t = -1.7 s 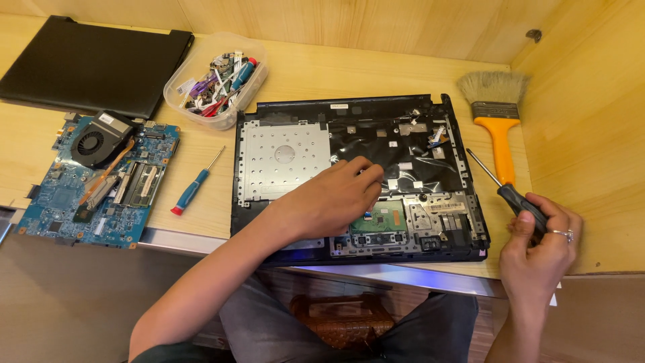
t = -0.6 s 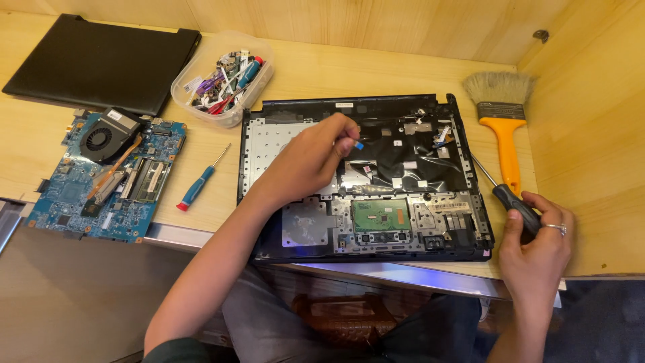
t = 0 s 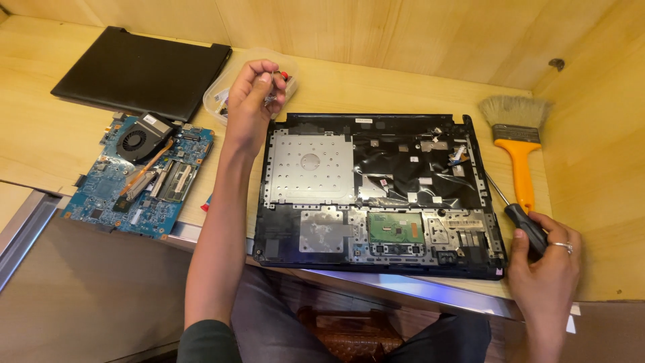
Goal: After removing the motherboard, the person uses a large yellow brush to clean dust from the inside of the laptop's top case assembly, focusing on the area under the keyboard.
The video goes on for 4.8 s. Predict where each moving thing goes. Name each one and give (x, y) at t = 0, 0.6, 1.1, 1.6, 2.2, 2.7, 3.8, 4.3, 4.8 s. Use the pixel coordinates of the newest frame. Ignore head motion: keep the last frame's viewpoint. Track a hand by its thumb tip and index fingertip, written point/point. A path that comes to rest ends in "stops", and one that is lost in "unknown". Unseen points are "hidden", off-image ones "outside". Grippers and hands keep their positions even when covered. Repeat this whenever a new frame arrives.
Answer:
black-handled screwdriver: (517, 215) (509, 211) (510, 212) (512, 212) (517, 211) (519, 213) (549, 221) stops
short ribbon cable with blue tip: (269, 99) (300, 100) hidden hidden hidden hidden hidden hidden hidden
small blue circuit board with white ribbon cable: (459, 157) (459, 157) (459, 157) (459, 157) (459, 157) (459, 157) (479, 138) (487, 138) (487, 148)
left hand: (272, 76)/(276, 74) (294, 94)/(294, 92) (296, 105)/(304, 103) (300, 111)/(303, 111) (299, 110)/(302, 110) (300, 111)/(303, 111) (307, 112)/(307, 111) stops
right hand: (522, 235)/(533, 216) (518, 233)/(531, 215) (517, 233)/(530, 214) (516, 233)/(530, 212) (513, 233)/(528, 213) (515, 230)/(528, 210) (482, 143)/(483, 142) (491, 144)/(484, 139) (495, 154)/(481, 143)

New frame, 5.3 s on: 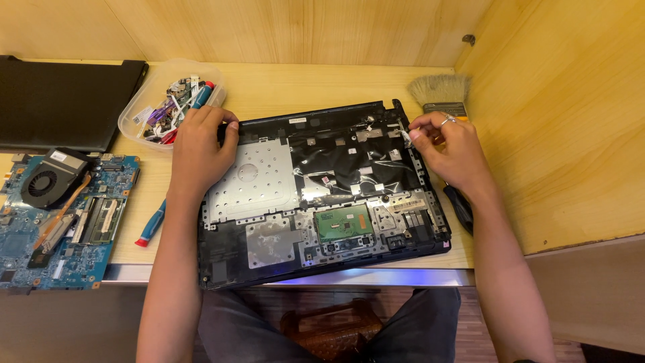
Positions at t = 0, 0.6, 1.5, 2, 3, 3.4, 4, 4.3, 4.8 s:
small blue circuit board with white ribbon cable: (408, 136) (393, 142) (393, 138) (398, 140) (397, 138) (396, 137) (389, 140) (397, 113) (390, 118)
right hand: (414, 135)/(411, 129) (402, 143)/(403, 136) (391, 144)/(404, 123) (395, 150)/(403, 122) (396, 151)/(402, 125) (399, 143)/(405, 129) (394, 144)/(387, 132) (399, 121)/(405, 116) (403, 125)/(397, 114)

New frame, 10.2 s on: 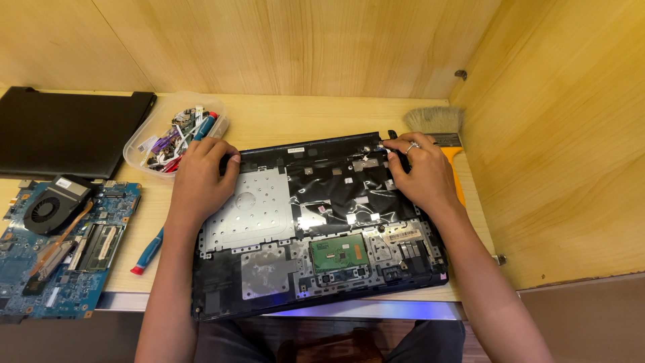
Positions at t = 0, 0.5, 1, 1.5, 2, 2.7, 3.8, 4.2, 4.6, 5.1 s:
right hand: (392, 158)/(385, 148) (391, 160)/(381, 151) (391, 160)/(383, 153) (391, 161)/(381, 150) (391, 160)/(383, 142) (388, 164)/(388, 152) (385, 154)/(389, 152) (379, 150)/(390, 151) (382, 152)/(383, 141) (384, 154)/(383, 154)

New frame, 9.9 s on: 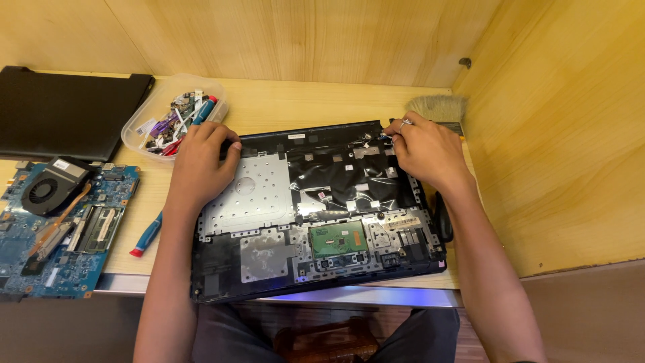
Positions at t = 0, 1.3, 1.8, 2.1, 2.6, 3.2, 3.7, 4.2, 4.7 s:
black laptop top case with touchpad: (313, 209) (313, 209) (313, 209) (313, 209) (313, 209) (313, 209) (314, 203) (303, 174) (301, 124)
small blue circuit board with white ribbon cable: (386, 137) (390, 140) (390, 140) (390, 140) (390, 140) (390, 140) (391, 125) (421, 75) hidden
left hand: (238, 145)/(236, 145) (158, 136)/(160, 139) (174, 173)/(169, 172) (173, 175)/(172, 178) (176, 179)/(172, 181) (188, 173)/(185, 176) (173, 177)/(190, 159) (155, 159)/(167, 138) (55, 78)/(81, 80)
right hand: (400, 139)/(392, 139) (420, 128)/(412, 119) (435, 148)/(440, 145) (432, 181)/(449, 160) (439, 164)/(457, 159) (417, 147)/(422, 149) (405, 135)/(424, 153) (443, 88)/(446, 82) (503, 77)/(478, 59)

